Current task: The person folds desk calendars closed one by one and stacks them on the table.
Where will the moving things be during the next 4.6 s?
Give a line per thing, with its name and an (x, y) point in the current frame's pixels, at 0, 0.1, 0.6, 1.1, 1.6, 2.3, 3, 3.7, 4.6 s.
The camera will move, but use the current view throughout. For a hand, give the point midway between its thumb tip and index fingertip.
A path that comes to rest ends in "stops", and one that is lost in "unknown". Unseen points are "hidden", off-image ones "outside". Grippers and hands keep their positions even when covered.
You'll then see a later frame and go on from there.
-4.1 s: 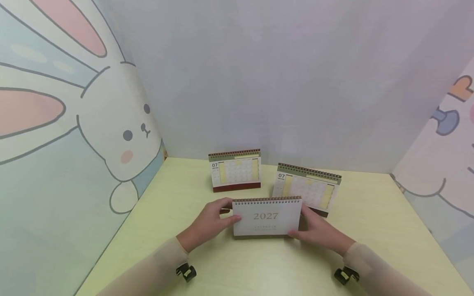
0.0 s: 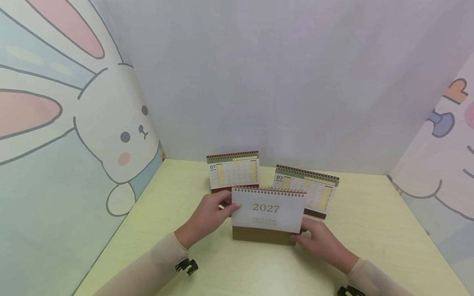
white desk calendar with brown base: (267, 215) (267, 215) (267, 221) (268, 228) (268, 232) (267, 236) (267, 241) (268, 244) (268, 249)
left hand: (238, 209) (238, 209) (238, 212) (238, 216) (239, 220) (239, 223) (239, 227) (240, 230) (240, 234)
right hand: (287, 233) (288, 234) (290, 243) (293, 249) (294, 254) (295, 258) (296, 264) (295, 265) (295, 270)

